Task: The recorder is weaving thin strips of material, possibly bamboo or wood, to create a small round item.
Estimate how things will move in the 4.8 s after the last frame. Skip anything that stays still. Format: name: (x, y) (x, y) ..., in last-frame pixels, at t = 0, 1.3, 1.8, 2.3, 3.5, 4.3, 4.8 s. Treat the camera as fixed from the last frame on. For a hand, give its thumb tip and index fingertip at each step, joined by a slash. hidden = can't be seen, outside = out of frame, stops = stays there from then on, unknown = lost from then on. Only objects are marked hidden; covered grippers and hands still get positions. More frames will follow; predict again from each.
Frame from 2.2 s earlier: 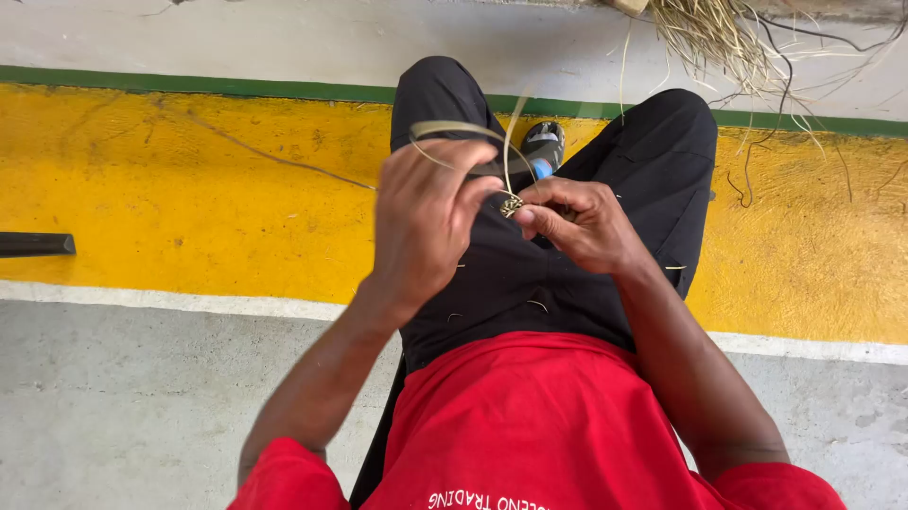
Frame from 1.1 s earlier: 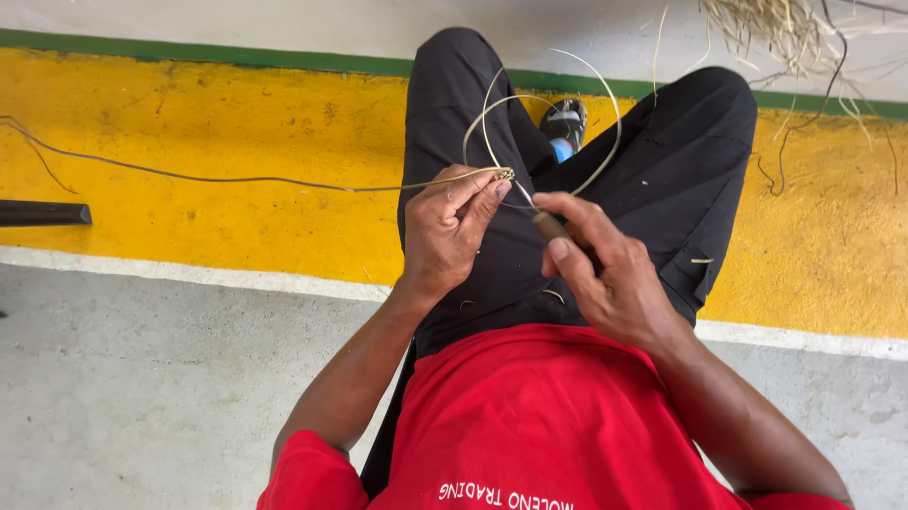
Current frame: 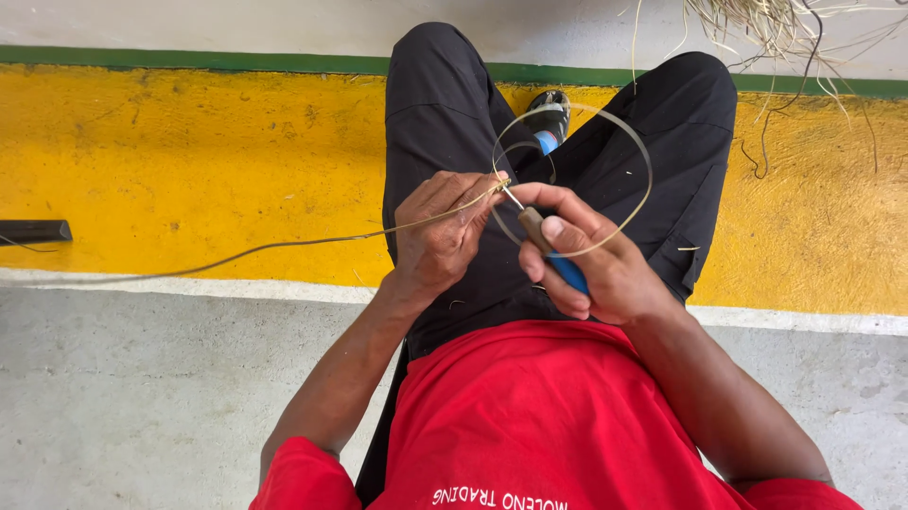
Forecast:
small round woven piece: (501, 181) (509, 202) (529, 186) (540, 179) (527, 178) stops
awl with blue and wooden handle: (543, 238) (546, 234) (563, 229) (591, 128) (622, 184) (601, 198) (589, 207)
thin pale weaving strip: (638, 144) (647, 181) (667, 156) (609, 79) outside outside outside
left hand: (502, 195)/(503, 175) (502, 208)/(509, 194) (526, 196)/(524, 182) (533, 187)/(544, 184) (526, 186)/(534, 185) (531, 192)/(538, 184) (531, 193)/(537, 176)
right hand: (555, 217)/(514, 196) (548, 241)/(525, 212) (568, 226)/(539, 197) (553, 111)/(548, 101) (570, 165)/(576, 156) (551, 167)/(558, 159) (541, 192)/(546, 178)

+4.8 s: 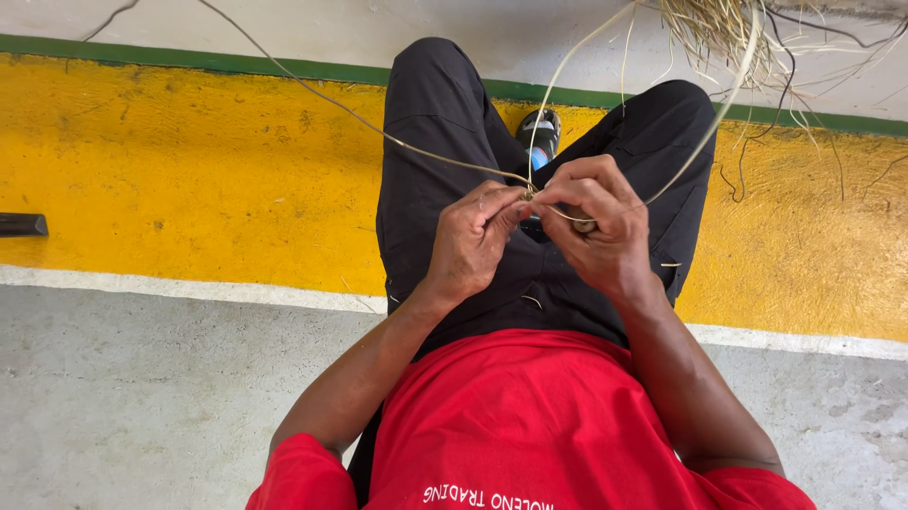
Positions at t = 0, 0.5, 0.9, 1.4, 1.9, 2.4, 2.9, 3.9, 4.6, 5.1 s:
small round woven piece: (528, 197) (530, 214) (534, 190) (548, 221) (557, 225) (550, 215) (560, 200) (545, 202) (545, 197) (546, 232)
awl with blue and wooden handle: (583, 222) (585, 189) (590, 210) (596, 234) (610, 238) (597, 237) (601, 232) (592, 221) (586, 220) (585, 189)
thin pale weaving strip: (631, 9) outside (564, 52) (606, 90) (584, 112) (632, 81) (679, 64) (630, 53) (623, 63) (550, 141)
left hand: (527, 207)/(532, 191) (521, 217)/(537, 224) (527, 197)/(532, 205) (515, 195)/(515, 159) (520, 228)/(548, 202) (531, 198)/(550, 170) (541, 186)/(541, 181) (523, 187)/(527, 172) (533, 198)/(542, 185) (535, 224)/(537, 217)
right hand: (537, 206)/(542, 193) (541, 197)/(539, 189) (592, 177)/(597, 168) (551, 234)/(552, 235) (563, 238)/(558, 230) (551, 230)/(550, 232) (556, 210)/(545, 211) (544, 215)/(536, 211) (542, 207)/(534, 200) (539, 177)/(547, 184)

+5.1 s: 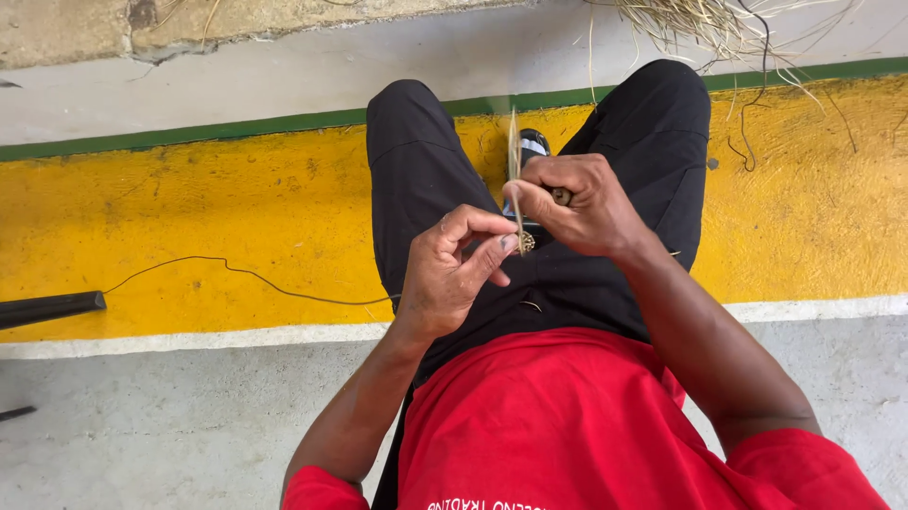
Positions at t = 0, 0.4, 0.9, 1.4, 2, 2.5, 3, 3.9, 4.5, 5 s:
small round woven piece: (524, 244) (514, 225) (510, 215) (568, 275) (515, 208) (533, 210) (487, 195) (511, 210) (521, 217) (522, 216)
awl with blue and wooden handle: (559, 195) (570, 236) (559, 135) (550, 52) hidden hidden hidden (608, 240) (586, 218) (590, 214)
thin pale weaving strip: (514, 156) (517, 237) (542, 285) (544, 141) (406, 93) (404, 24) (452, 59) (531, 118) (574, 25) (586, 17)
left hand: (511, 238)/(514, 230) (505, 234)/(512, 214) (497, 216)/(509, 204) (552, 267)/(563, 253) (505, 203)/(511, 191) (516, 205)/(531, 197) (469, 188)/(482, 183) (513, 204)/(509, 190) (521, 231)/(520, 203) (519, 227)/(519, 202)
right hand: (511, 192)/(523, 196) (517, 230)/(519, 224) (520, 218)/(527, 215) (516, 43)/(534, 85) (503, 153)/(521, 194) (458, 55)/(483, 83) unknown

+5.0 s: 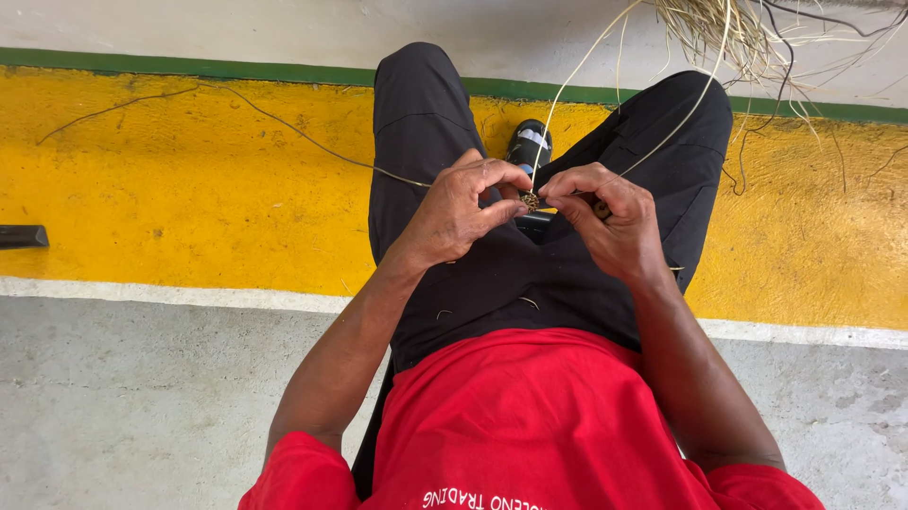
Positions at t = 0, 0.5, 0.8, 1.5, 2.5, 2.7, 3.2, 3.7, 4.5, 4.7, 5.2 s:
small round woven piece: (531, 201) (530, 203) (530, 195) (534, 198) (546, 206) (544, 210) (532, 223) (489, 183) (540, 196) (542, 202) (543, 244)
awl with blue and wooden handle: (600, 208) (587, 214) (581, 217) (593, 215) (582, 213) (588, 209) hidden hidden hidden hidden hidden
thin pale weaving strip: (634, 6) (630, 5) (754, 84) (611, 6) (579, 34) (566, 40) outside (589, 34) (727, 73) (703, 66) (654, 303)
left hand: (527, 213)/(530, 187) (528, 213)/(532, 188) (530, 205)/(532, 183) (534, 210)/(534, 191) (533, 197)/(533, 183) (527, 199)/(533, 189) (512, 204)/(518, 197) (486, 172)/(487, 161) (528, 190)/(532, 180) (530, 202)/(536, 190) (538, 240)/(540, 231)
right hand: (552, 200)/(554, 194) (544, 204)/(546, 193) (541, 198)/(547, 189) (546, 203)/(550, 193) (557, 196)/(547, 193) (553, 205)/(547, 198) (553, 164)/(555, 155) (501, 195)/(498, 194) (540, 205)/(534, 200) (544, 213)/(539, 210) (549, 214)/(564, 219)

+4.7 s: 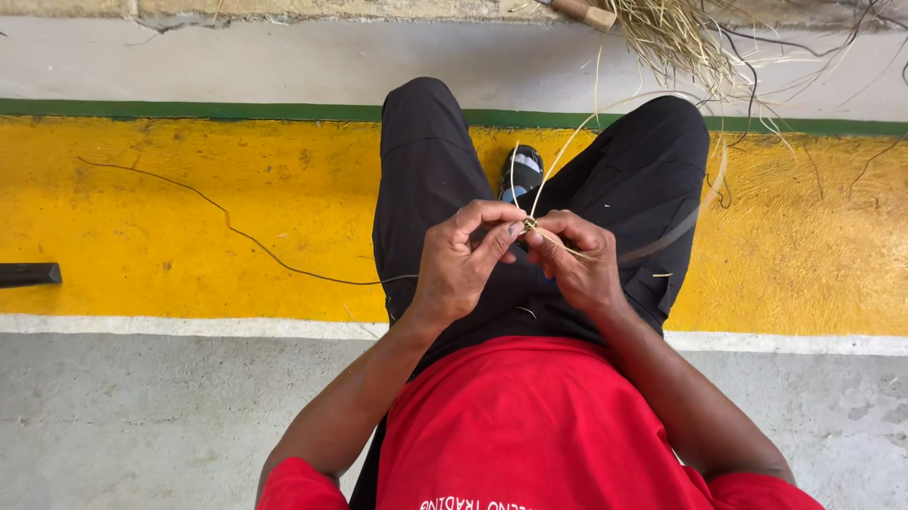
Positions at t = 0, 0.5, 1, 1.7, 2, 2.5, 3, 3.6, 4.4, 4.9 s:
small round woven piece: (529, 224) (533, 264) (543, 254) (551, 238) (590, 274) (588, 274) (542, 231) (515, 202) (468, 202) (483, 213)
awl with blue and wooden handle: hidden hidden hidden (574, 233) (580, 214) (591, 183) (600, 155) (565, 210) (517, 287) (518, 242)
thin pale weaving strip: (667, 95) (641, 316) (729, 274) (657, 376) (579, 159) (572, 178) (502, 76) (520, 79) (474, 94) (569, 129)
left hand: (517, 225)/(522, 213) (527, 260)/(528, 252) (537, 254)/(548, 240) (540, 229)/(550, 218) (573, 268)/(584, 259) (572, 261)/(582, 252) (536, 226)/(545, 219) (491, 211)/(480, 208) (473, 209)/(479, 200) (485, 223)/(487, 209)
right hand: (532, 234)/(528, 232) (536, 235)/(551, 239) (560, 229)/(562, 226) (560, 168)/(556, 205) (578, 37)/(581, 73) (571, 112)/(572, 140) (550, 85)/(552, 126) (528, 206)/(523, 208) (502, 290)/(502, 263) (510, 249)/(501, 217)

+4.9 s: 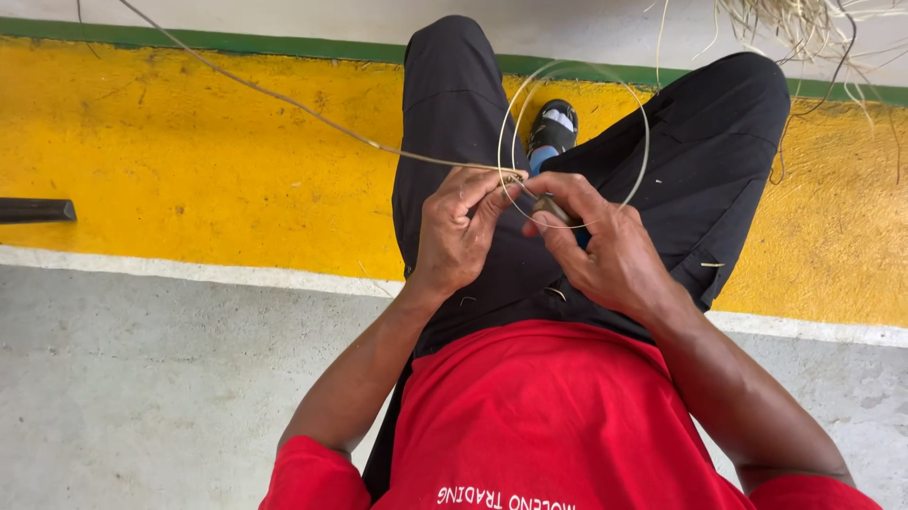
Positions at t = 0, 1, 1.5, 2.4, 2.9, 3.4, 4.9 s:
small round woven piece: (515, 177) (525, 172) (524, 178) (541, 186) (545, 191) (542, 189) (534, 198)
awl with blue and wooden handle: (550, 213) (566, 225) (587, 175) (628, 196) (618, 200) (615, 207) (594, 205)
thin pale weaving strip: (624, 85) (658, 154) (538, 91) outside outside outside (648, 4)
left hand: (516, 188)/(519, 172) (524, 183)/(527, 170) (527, 182)/(541, 186) (539, 192)/(550, 197) (541, 197)/(551, 203) (542, 200)/(552, 204) (538, 208)/(545, 214)
right hand: (541, 220)/(534, 182) (564, 201)/(539, 186) (598, 88)/(586, 102) (577, 184)/(580, 175) (565, 187)/(565, 180) (561, 193)/(562, 188) (557, 196)/(560, 184)

